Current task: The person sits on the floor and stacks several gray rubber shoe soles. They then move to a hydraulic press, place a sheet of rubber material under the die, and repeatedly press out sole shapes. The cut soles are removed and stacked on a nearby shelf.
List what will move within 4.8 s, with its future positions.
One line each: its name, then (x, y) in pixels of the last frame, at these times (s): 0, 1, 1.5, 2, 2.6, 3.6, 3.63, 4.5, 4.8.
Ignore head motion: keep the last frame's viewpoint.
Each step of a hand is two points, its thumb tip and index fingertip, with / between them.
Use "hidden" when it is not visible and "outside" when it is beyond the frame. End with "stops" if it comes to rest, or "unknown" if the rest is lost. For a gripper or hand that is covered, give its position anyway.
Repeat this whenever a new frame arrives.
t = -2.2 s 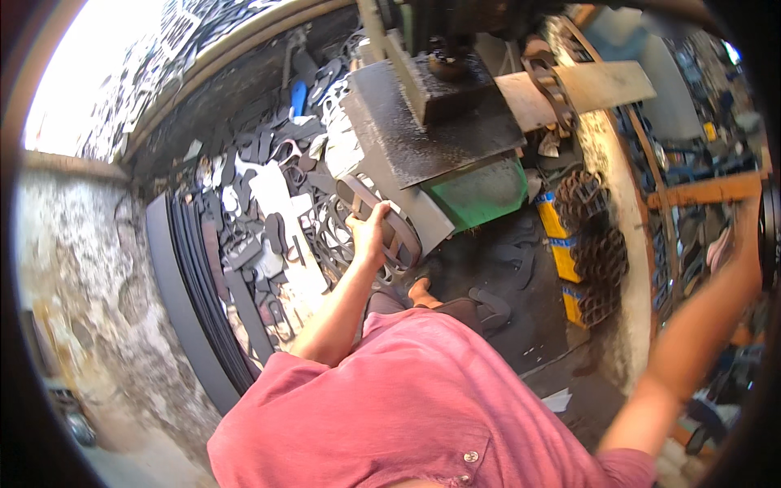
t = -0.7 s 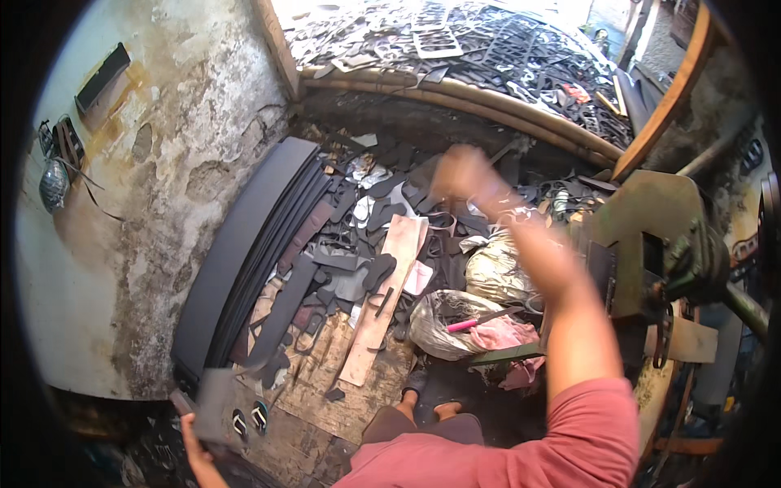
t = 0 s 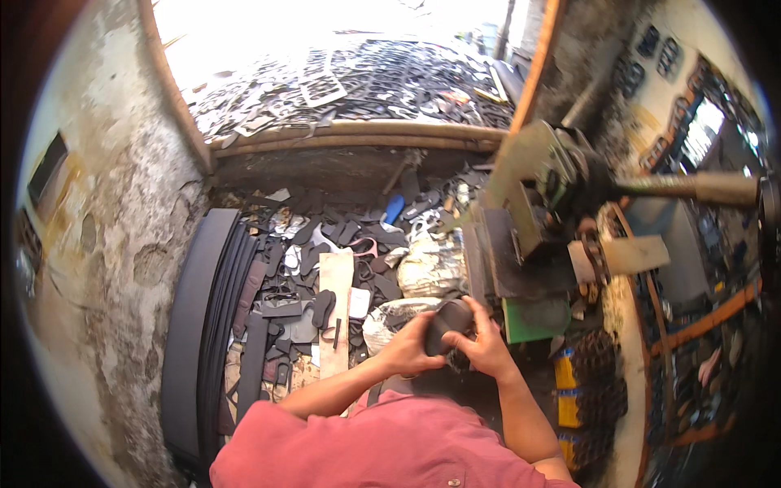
metal sole-shaped cutting die: (449, 334) (595, 322) (539, 255) hidden hidden hidden hidden hidden hidden
single gray rubber sole: (448, 325) (554, 465) hidden hidden (484, 447) hidden hidden hidden hidden
stack of gray rubber soles: (481, 439) (481, 439) (481, 439) (478, 438) (475, 437) (465, 453) (467, 453) (487, 461) (503, 468)
left hand: (442, 358)/(432, 313) (604, 338)/(604, 307) (539, 232)/(523, 224) (595, 318)/(598, 297) (485, 428)/(495, 415) (467, 443)/(474, 430) (469, 445)/(476, 432) (489, 453)/(495, 437) (493, 463)/(505, 451)
right hand: (448, 337)/(460, 304) outside (489, 487)/outside outside (469, 462)/(466, 461) (469, 462)/(462, 458) (471, 463)/(465, 459) (492, 472)/(488, 472) (491, 470)/(498, 472)

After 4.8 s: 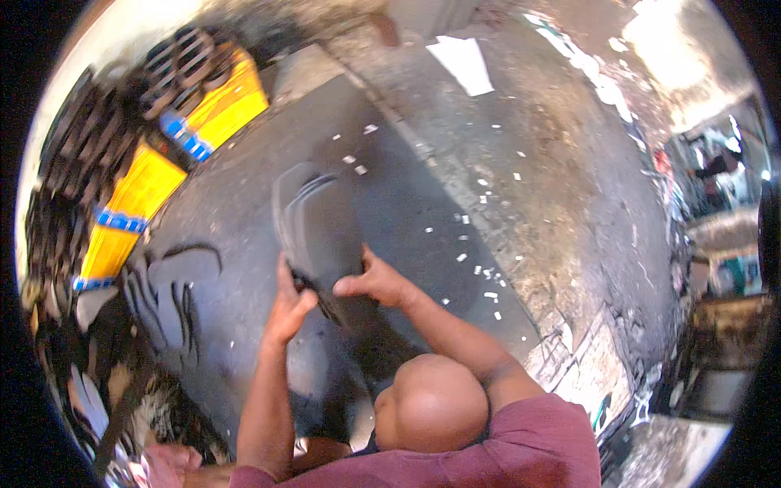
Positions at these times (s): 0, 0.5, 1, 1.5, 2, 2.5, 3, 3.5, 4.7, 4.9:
stack of gray rubber soles: (320, 238) (324, 265) (337, 277) (320, 274) (324, 272) (305, 248) (314, 256) (311, 268) (326, 225) (326, 225)
single gray rubber sole: (183, 267) (183, 267) (183, 267) (183, 267) (183, 267) (183, 267) (183, 267) (183, 267) (225, 258) (263, 285)
left hand: (313, 294)/(282, 257) (335, 327)/(291, 258) (338, 290)/(301, 275) (332, 298)/(293, 263) (323, 284)/(299, 284) (323, 285)/(282, 262) (322, 293)/(286, 270) (318, 286)/(289, 277) (237, 269)/(233, 251) (172, 265)/(157, 270)
right hand: (333, 290)/(337, 241) (346, 317)/(330, 264) (346, 279)/(355, 259) (343, 292)/(355, 239) (336, 286)/(353, 256) (330, 282)/(347, 234) (332, 284)/(347, 241) (330, 276)/(341, 253) (274, 283)/(272, 229) (288, 307)/(287, 292)

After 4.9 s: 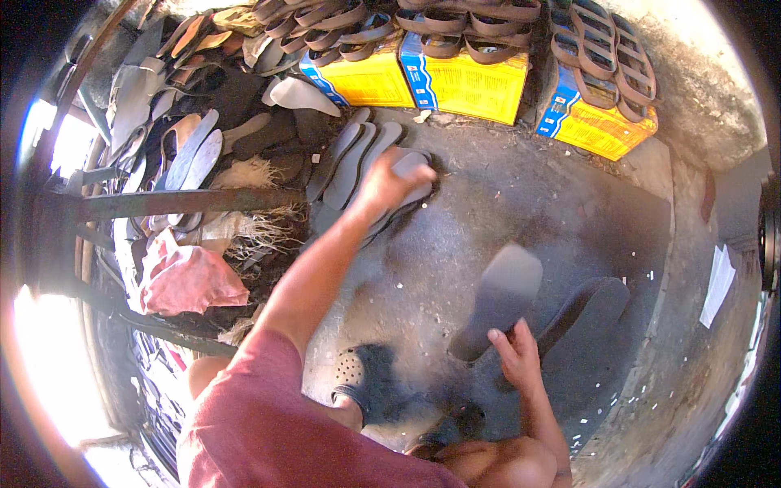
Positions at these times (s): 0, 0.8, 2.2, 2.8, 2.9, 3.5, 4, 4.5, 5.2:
stack of gray rubber soles: (364, 174) (406, 322) (436, 297) (432, 300) (435, 298) (497, 267) (538, 270) (472, 314) (498, 262)
single gray rubber sole: (498, 301) (488, 305) (522, 301) hidden hidden hidden hidden hidden hidden
left hand: (433, 177)/(403, 153) (432, 337)/(455, 287) (421, 303)/(387, 281) (425, 314)/(391, 287) (425, 315)/(389, 285) (407, 330)/(406, 296) (427, 361)/(457, 337) (429, 295)/(446, 300) (422, 290)/(371, 274)
right hand: (489, 335)/(497, 319) (496, 317)/(497, 312) (512, 304)/(529, 299) (434, 333)/(478, 306) (443, 325)/(490, 293) (486, 288)/(515, 277) (515, 291)/(555, 275) (496, 334)/(485, 315) (481, 295)/(526, 274)

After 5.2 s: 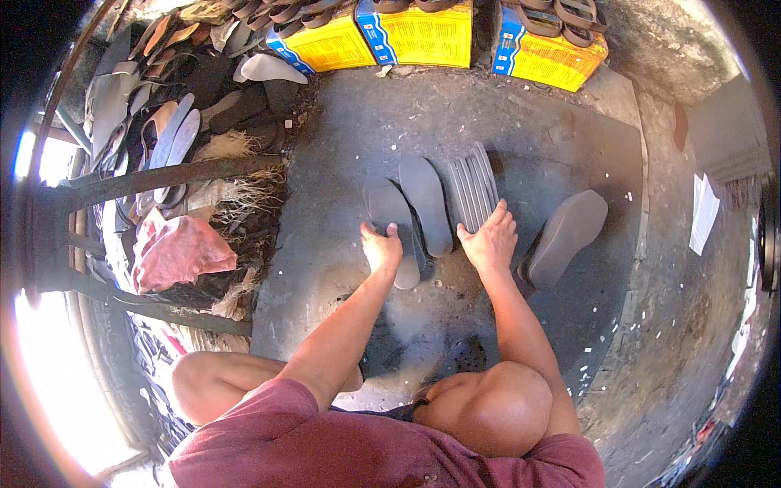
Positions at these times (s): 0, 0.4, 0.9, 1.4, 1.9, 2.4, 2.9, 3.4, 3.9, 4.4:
stack of gray rubber soles: (473, 189) (477, 198) (455, 220) (459, 226) (454, 232) (446, 233) (458, 202) (468, 205) (457, 226) (458, 225)
left hand: (406, 231)/(356, 222) (408, 231)/(366, 207) (452, 238)/(422, 210) (452, 260)/(423, 210) (442, 257)/(436, 214) (440, 248)/(412, 224) (449, 249)/(417, 206) (451, 245)/(426, 213) (454, 253)/(423, 222) (453, 258)/(431, 217)
right hand: (463, 226)/(504, 201) (465, 232)/(507, 210) (464, 230)/(491, 219) (455, 260)/(492, 223) (457, 255)/(487, 214) (454, 248)/(484, 246) (468, 245)/(493, 211) (470, 247)/(501, 226) (463, 252)/(489, 230) (468, 255)/(497, 225)

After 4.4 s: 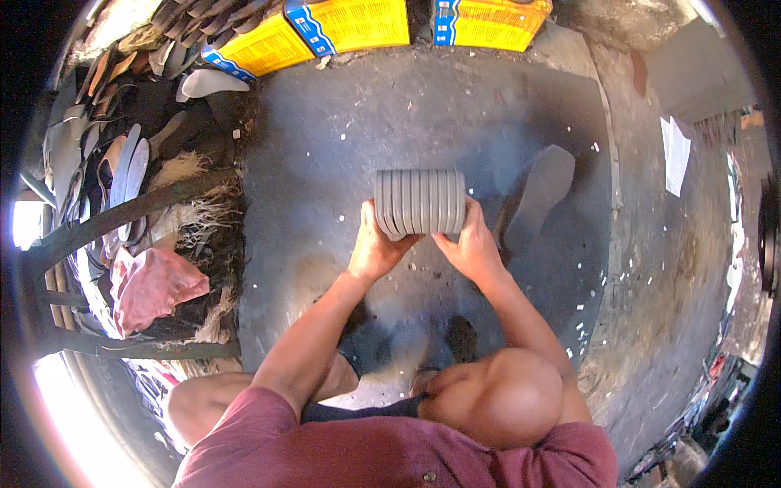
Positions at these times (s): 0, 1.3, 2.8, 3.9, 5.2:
stack of gray rubber soles: (537, 201) (537, 201) (555, 225) (735, 307) hidden
stack of gray rubber soles: (420, 203) (488, 207) (537, 199) hidden hidden
left hand: (421, 237)/(391, 199) (485, 242)/(463, 175) (514, 193)/(514, 205) unknown
right hand: (436, 231)/(460, 195) (501, 235)/(503, 198) (568, 237)/(552, 234) (744, 336)/(716, 329) unknown

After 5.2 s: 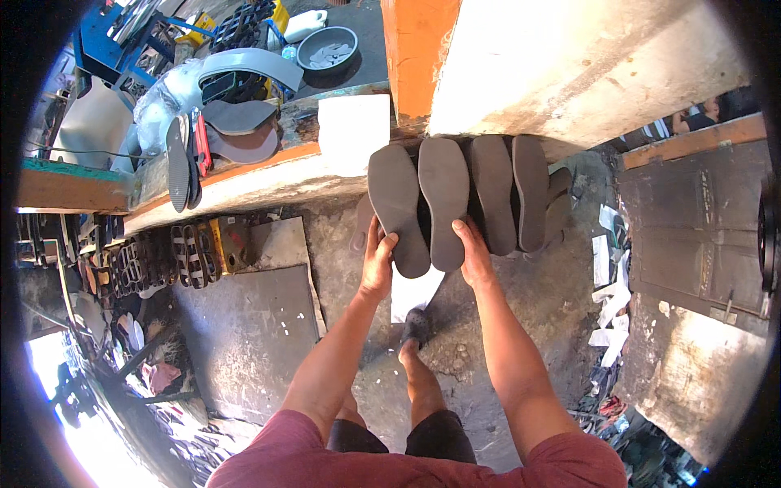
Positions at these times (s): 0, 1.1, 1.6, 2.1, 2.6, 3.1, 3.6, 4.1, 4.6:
white paper sheet: (354, 132) (354, 132) (354, 132) (284, 86) (247, 104) (247, 104) hidden hidden hidden
left hand: (394, 236)/(382, 211) (404, 204)/(376, 197) (349, 149)/(320, 136) (266, 105)/(253, 115) (358, 184)/(333, 187) (408, 211)/(364, 191) (413, 292)/(416, 284) (413, 285)/(418, 276) (397, 273)/(392, 259)
right hand: (458, 221)/(456, 212) (444, 198)/(453, 207) (446, 247)/(472, 234) (468, 298)/(485, 278) (456, 259)/(476, 238) (427, 215)/(442, 180) (448, 288)/(455, 283) (438, 279)/(438, 271) (441, 264)/(446, 255)

